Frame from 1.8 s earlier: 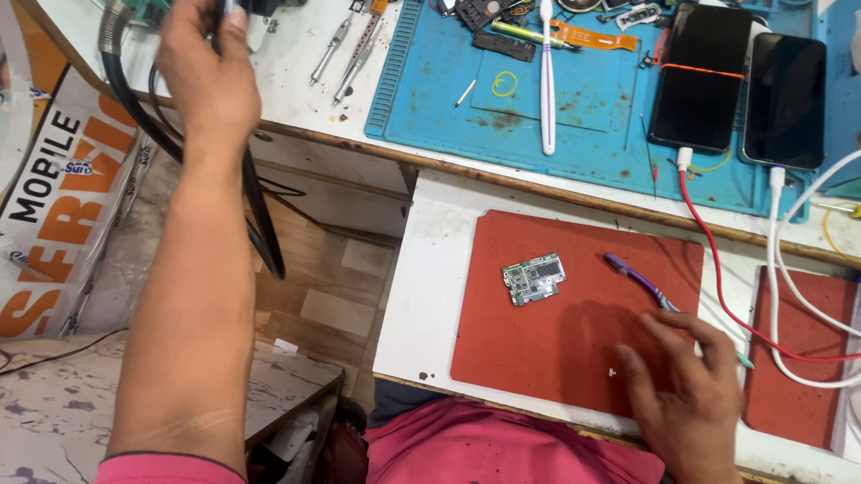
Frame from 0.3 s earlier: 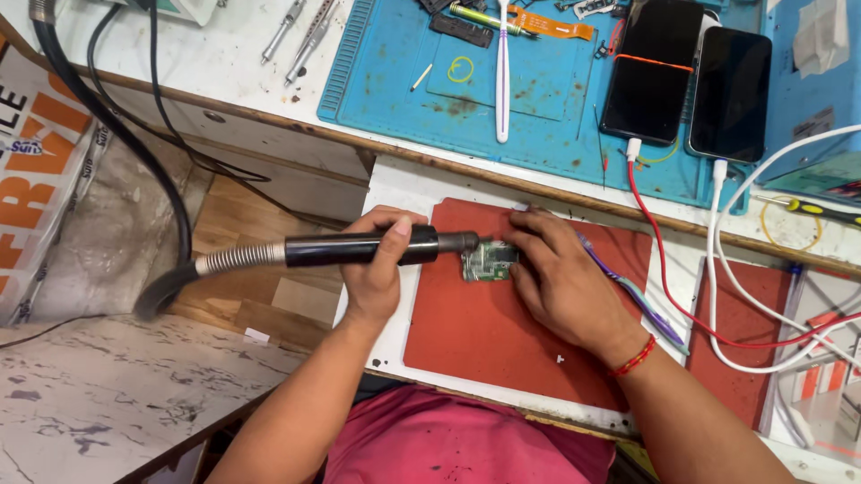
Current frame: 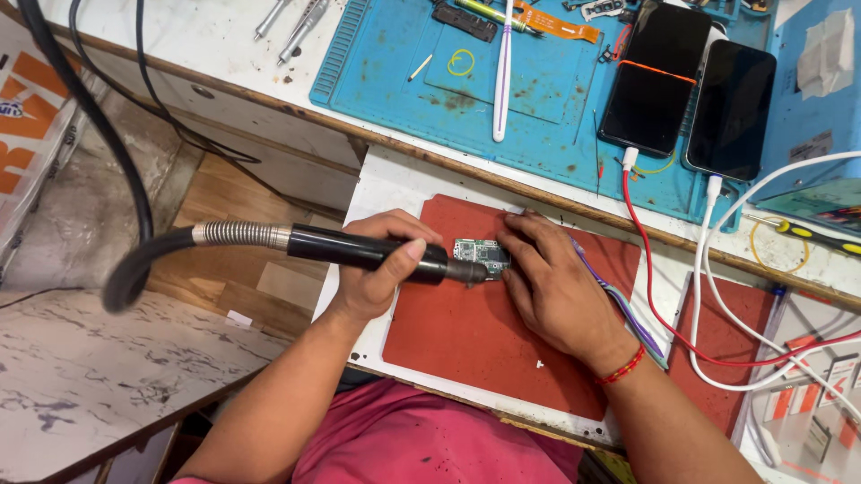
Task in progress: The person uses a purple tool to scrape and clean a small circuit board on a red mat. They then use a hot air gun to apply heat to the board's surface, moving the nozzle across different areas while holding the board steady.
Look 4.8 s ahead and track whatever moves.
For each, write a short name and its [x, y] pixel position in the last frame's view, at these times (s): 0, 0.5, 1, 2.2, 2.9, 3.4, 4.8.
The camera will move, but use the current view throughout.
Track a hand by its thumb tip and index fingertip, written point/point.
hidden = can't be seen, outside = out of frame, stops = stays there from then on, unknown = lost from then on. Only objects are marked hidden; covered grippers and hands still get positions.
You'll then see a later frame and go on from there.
black hot air gun handpiece: [366, 253] [365, 243] [368, 250] [364, 249] [368, 248] [378, 259] [385, 261]
left hand: [416, 239]/[424, 240] [414, 231]/[422, 228] [420, 239]/[426, 231] [417, 234]/[420, 225] [427, 240]/[432, 233] [428, 246]/[434, 237] [436, 240]/[442, 235]
right hand: [507, 273]/[501, 232] [511, 271]/[507, 230] [509, 266]/[508, 228] [510, 263]/[510, 226] [514, 264]/[513, 225] [516, 264]/[515, 226] [523, 263]/[519, 229]

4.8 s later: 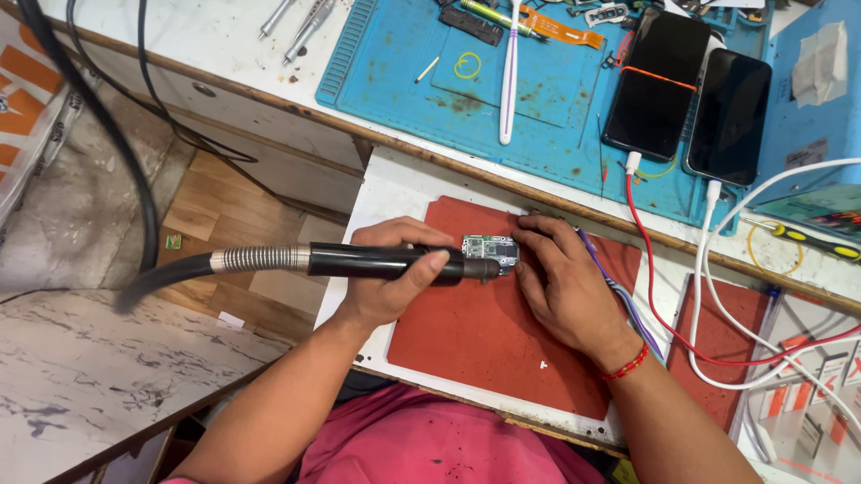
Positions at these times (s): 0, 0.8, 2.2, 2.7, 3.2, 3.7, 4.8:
black hot air gun handpiece: [383, 262] [371, 239] [368, 239] [366, 244] [378, 251] [376, 255] [388, 263]

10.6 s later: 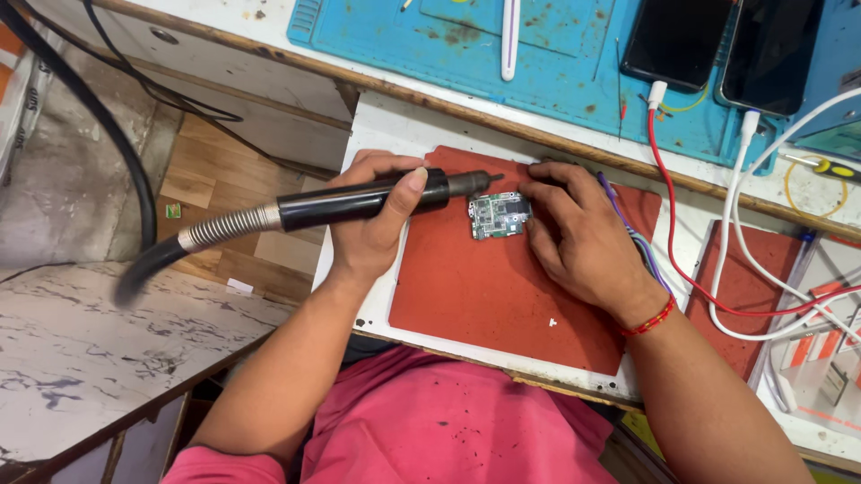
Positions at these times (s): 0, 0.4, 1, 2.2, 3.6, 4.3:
black hot air gun handpiece: [362, 202] [369, 214] [324, 240] [358, 238] stops
left hand: [424, 185]/[425, 176] [431, 192]/[429, 181] [387, 222]/[391, 206] [423, 229]/[416, 207] [427, 232]/[415, 207] [419, 225]/[408, 200]

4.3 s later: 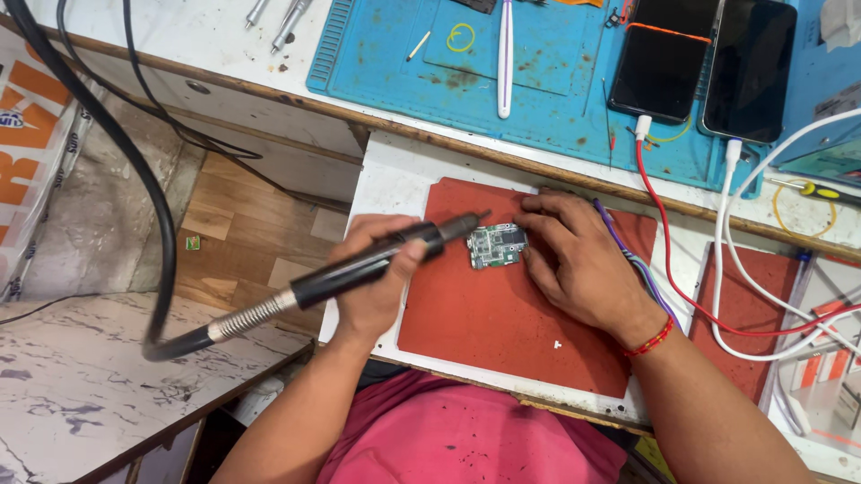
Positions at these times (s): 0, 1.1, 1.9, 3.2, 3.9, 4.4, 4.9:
black hot air gun handpiece: [366, 265] [376, 282] [369, 268] [368, 269] [369, 270] [374, 270] [383, 285]
left hand: [426, 253]/[416, 230] [431, 264]/[424, 241] [425, 247]/[414, 228] [427, 254]/[418, 234] [434, 260]/[423, 237] [438, 267]/[427, 242] [446, 277]/[436, 252]

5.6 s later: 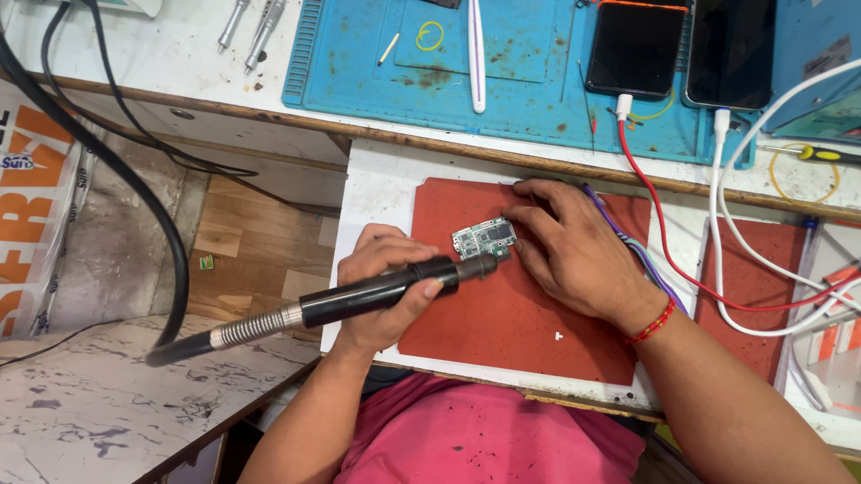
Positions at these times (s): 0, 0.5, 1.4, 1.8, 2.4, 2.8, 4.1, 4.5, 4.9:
black hot air gun handpiece: [378, 292] [370, 280] [368, 278] [369, 277] [373, 282] [375, 284] [375, 286] [362, 281] [361, 281]
left hand: [440, 279]/[427, 256] [433, 270]/[419, 245] [434, 272]/[420, 241] [433, 269]/[418, 239] [437, 271]/[421, 243] [438, 273]/[423, 248] [440, 274]/[424, 244] [426, 266]/[413, 243] [425, 267]/[412, 245]

